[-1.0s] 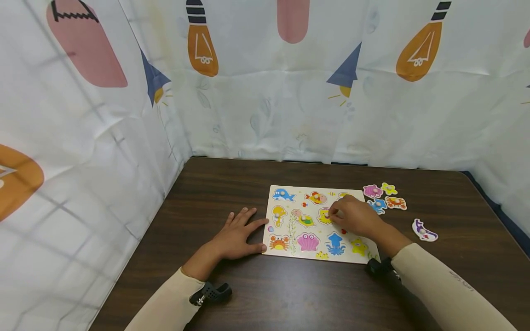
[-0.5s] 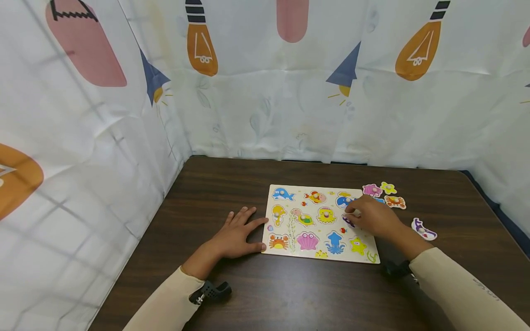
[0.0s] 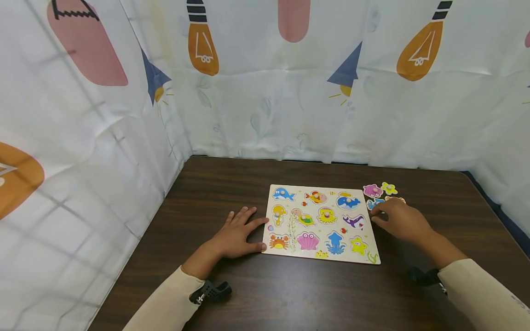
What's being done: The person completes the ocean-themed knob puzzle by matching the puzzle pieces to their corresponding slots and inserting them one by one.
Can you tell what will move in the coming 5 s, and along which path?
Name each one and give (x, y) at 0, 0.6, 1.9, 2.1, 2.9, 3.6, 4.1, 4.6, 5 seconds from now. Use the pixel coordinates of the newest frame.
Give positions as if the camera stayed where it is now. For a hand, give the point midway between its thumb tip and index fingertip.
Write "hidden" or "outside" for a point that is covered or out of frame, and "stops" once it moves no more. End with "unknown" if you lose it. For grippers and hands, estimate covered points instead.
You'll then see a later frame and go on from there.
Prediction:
purple dolphin puzzle piece: hidden hidden (421, 229) (418, 229) (394, 223) (372, 222) (361, 223) (354, 223) (352, 223)
right hand: (367, 222) (397, 227) (416, 235) (415, 235) (394, 231) (374, 230) (362, 230) (353, 230) (350, 229)

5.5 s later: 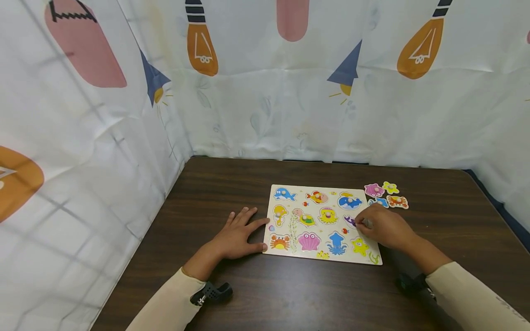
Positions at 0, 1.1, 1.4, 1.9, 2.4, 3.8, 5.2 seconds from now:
orange crab puzzle piece: (397, 201) (397, 201) (397, 201) (395, 201) (400, 208) (372, 213) (325, 226)
right hand: (352, 229) (375, 207) (382, 203) (391, 202) (396, 206) (369, 220) (318, 233)

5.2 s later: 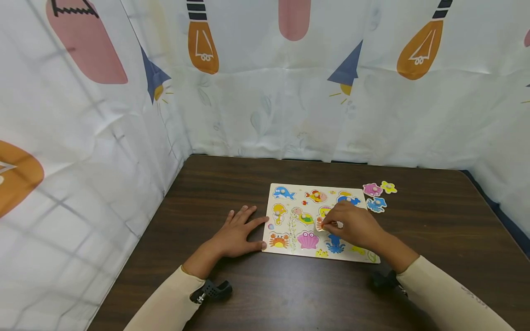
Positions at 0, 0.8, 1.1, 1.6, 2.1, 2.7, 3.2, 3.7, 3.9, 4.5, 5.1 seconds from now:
orange crab puzzle piece: (324, 224) (302, 230) (295, 233) (283, 238) (278, 240) stops
right hand: (317, 232) (295, 237) (288, 240) (277, 243) (270, 244) (268, 245) (284, 238) (309, 227) (317, 223) (351, 203) (365, 194)

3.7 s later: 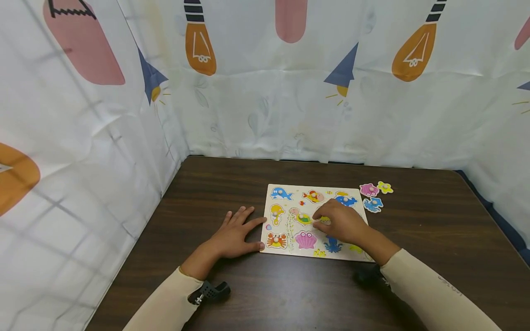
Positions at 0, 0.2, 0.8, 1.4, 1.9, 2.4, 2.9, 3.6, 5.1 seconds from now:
pink shell puzzle piece: (369, 190) (369, 190) (369, 190) (369, 190) (368, 189) (368, 188) (370, 192) (361, 202) (354, 213)
right hand: (306, 227) (315, 223) (348, 204) (361, 194) (364, 190) (365, 188) (365, 192) (355, 204) (350, 218)

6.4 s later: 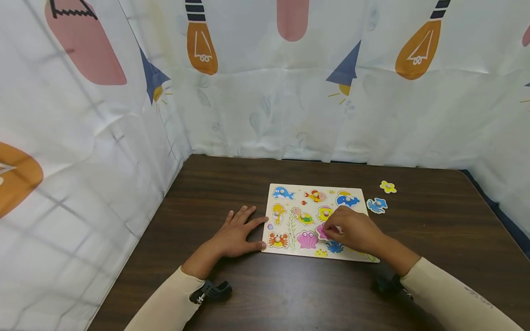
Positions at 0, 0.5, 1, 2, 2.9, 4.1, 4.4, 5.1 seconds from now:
pink shell puzzle piece: (325, 232) (312, 237) (306, 239) stops
blue squid puzzle piece: (377, 205) (377, 205) (377, 205) (377, 205) (377, 205) (376, 206) (374, 209) (355, 222)
right hand: (318, 237) (307, 242) (298, 245) (338, 222) (373, 208) (373, 207) (371, 211) (352, 227)

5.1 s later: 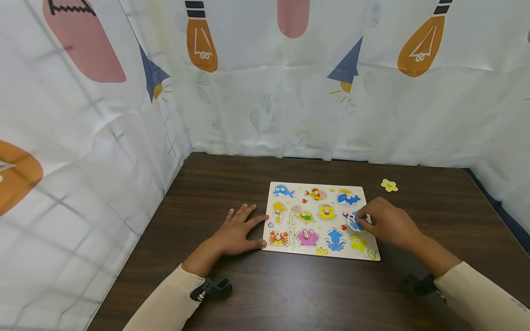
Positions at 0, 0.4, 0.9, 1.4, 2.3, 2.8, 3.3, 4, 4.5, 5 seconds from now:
blue squid puzzle piece: (356, 221) (345, 230) (337, 239) stops
yellow starfish puzzle piece: (389, 185) (389, 185) (389, 185) (389, 185) (389, 185) (389, 185) (389, 185) (388, 186) (389, 191) (385, 199)
right hand: (353, 226) (341, 234) (330, 245) (326, 245) (332, 239) (364, 210) (377, 197) (383, 189) (387, 193) (381, 203)

